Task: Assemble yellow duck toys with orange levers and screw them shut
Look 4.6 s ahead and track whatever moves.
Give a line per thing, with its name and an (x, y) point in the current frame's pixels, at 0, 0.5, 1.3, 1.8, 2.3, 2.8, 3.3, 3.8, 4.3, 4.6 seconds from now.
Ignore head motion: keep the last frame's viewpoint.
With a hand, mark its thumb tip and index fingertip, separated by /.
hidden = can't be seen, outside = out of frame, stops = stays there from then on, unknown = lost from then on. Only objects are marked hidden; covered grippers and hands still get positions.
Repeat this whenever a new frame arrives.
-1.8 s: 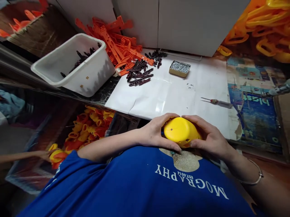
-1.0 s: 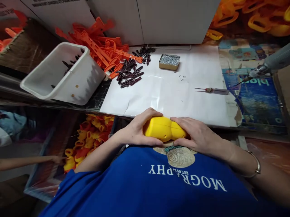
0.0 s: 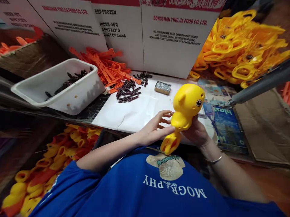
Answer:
yellow duck toy with orange lever: (183, 116) (166, 120) (164, 131) (156, 102) (149, 103) (198, 86) (157, 83) (161, 94) (158, 116) (173, 123)
left hand: (176, 129)/(172, 113) (170, 134)/(170, 109) (164, 144)/(168, 124) (156, 113)/(158, 98) (159, 124)/(160, 124) (166, 130)/(165, 124) (162, 105)/(161, 108) (159, 95)/(165, 104) (171, 151)/(175, 143) (178, 137)/(178, 113)
right hand: (192, 112)/(172, 110) (191, 117)/(192, 105) (173, 129)/(171, 119) (163, 126)/(159, 125) (164, 125)/(162, 122) (175, 118)/(172, 118) (177, 108)/(166, 105) (176, 112)/(170, 104) (188, 114)/(181, 105) (182, 129)/(174, 115)

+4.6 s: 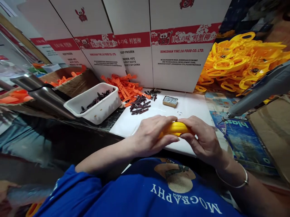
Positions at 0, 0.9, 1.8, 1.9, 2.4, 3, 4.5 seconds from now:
yellow duck toy with orange lever: (174, 129) (154, 136) (171, 126) (170, 129) (169, 130) (170, 130) (171, 131)
left hand: (178, 140)/(178, 121) (150, 123)/(154, 118) (163, 135)/(168, 122) (163, 136)/(168, 124) (158, 142)/(156, 118) (156, 121)/(156, 120) (168, 140)/(162, 121)
right hand: (183, 134)/(176, 123) (168, 130)/(164, 125) (210, 113)/(201, 117) (203, 115)/(198, 117) (180, 115)/(179, 115) (181, 113)/(180, 114) (160, 122)/(162, 124)

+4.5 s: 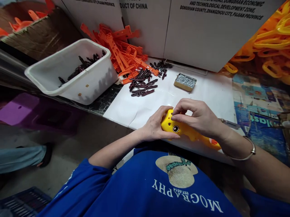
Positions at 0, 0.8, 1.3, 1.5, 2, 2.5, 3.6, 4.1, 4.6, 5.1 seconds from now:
yellow duck toy with orange lever: (186, 128) (191, 128) (193, 128) (193, 128) (194, 127) (195, 127) (195, 128) (193, 124) stops
left hand: (180, 139)/(174, 112) (178, 139)/(173, 111) (178, 138)/(174, 109) (178, 137)/(174, 109) (178, 139)/(179, 111) (178, 142)/(179, 114) (178, 143)/(180, 116) (178, 138)/(177, 112) (178, 141)/(179, 114) (178, 141)/(179, 114)
right hand: (173, 116)/(176, 119) (184, 105)/(184, 105) (201, 101)/(199, 102) (200, 101)/(197, 101) (198, 101)/(196, 102) (196, 100)/(195, 103) (198, 116)/(201, 119) (203, 132)/(201, 136) (197, 131)/(199, 123) (203, 103)/(196, 101)

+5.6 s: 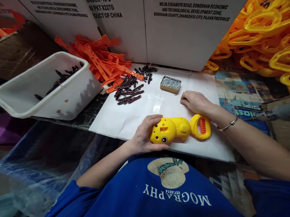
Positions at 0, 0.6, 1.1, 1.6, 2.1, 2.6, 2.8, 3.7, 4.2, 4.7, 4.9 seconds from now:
yellow duck toy with orange lever: (179, 129) (179, 130) (179, 128) (178, 126) (176, 123) (176, 124) (174, 125) stops
left hand: (167, 149)/(163, 120) (167, 153)/(162, 124) (167, 150)/(160, 120) (168, 148)/(161, 117) (169, 149)/(159, 116) (167, 146)/(158, 117) (162, 143)/(154, 117) stops
right hand: (182, 100)/(182, 103) (185, 98)/(182, 100) (185, 105)/(183, 106) (182, 104)/(183, 108) (172, 136)/(169, 139) (190, 126)/(187, 125) (206, 123)/(205, 122) (198, 115)/(197, 116) (182, 100)/(181, 102) (180, 95)/(179, 95) (177, 94)/(176, 95)

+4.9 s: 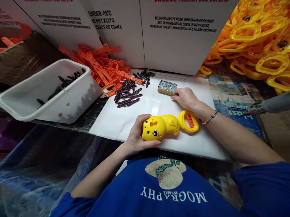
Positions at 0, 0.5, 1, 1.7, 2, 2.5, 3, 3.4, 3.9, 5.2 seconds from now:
yellow duck toy with orange lever: (169, 125) (170, 125) (170, 126) (170, 125) (170, 125) (162, 126) (161, 126) (161, 126) (164, 126) (175, 128)
gray electric screwdriver: (275, 104) (275, 104) (275, 104) (275, 104) (275, 104) (275, 104) (275, 104) (275, 104) outside outside
left hand: (159, 143)/(152, 117) (159, 142)/(152, 118) (158, 141)/(151, 117) (159, 140)/(152, 117) (159, 141)/(152, 118) (149, 141)/(142, 120) (149, 141)/(141, 119) (149, 140)/(140, 119) (152, 140)/(143, 118) (163, 142)/(158, 119)
right hand: (173, 97)/(173, 97) (174, 97)/(172, 99) (178, 102)/(176, 103) (186, 110)/(185, 113) (193, 108)/(192, 109) (189, 116)/(189, 119) (187, 118)/(188, 119) (186, 117)/(189, 119) outside (236, 107)/(242, 98)

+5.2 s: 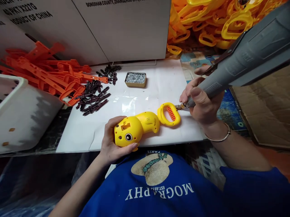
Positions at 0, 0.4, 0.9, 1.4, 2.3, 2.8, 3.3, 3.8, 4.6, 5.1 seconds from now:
gray electric screwdriver: (247, 59) (228, 72) (230, 104) (219, 100) (183, 56) (185, 44) (184, 47) (211, 37) (199, 130) hidden
small clear-handled screwdriver: (181, 107) (174, 89) (167, 72) (164, 66) stops
left hand: (136, 142)/(123, 120) (137, 141)/(124, 119) (138, 141)/(125, 120) (138, 143)/(125, 121) (137, 142)/(125, 119) (137, 140)/(126, 119) (138, 143)/(127, 120) (137, 143)/(126, 118) (143, 146)/(129, 123) (142, 145)/(129, 121)
right hand: (189, 88)/(196, 75) (181, 93)/(188, 86) (186, 116)/(195, 93) (178, 119)/(184, 105) (161, 81)/(170, 75) (160, 71)/(172, 70) (165, 71)/(175, 66) (169, 74)/(179, 73) (155, 137)/(165, 123) (141, 89)/(155, 68)

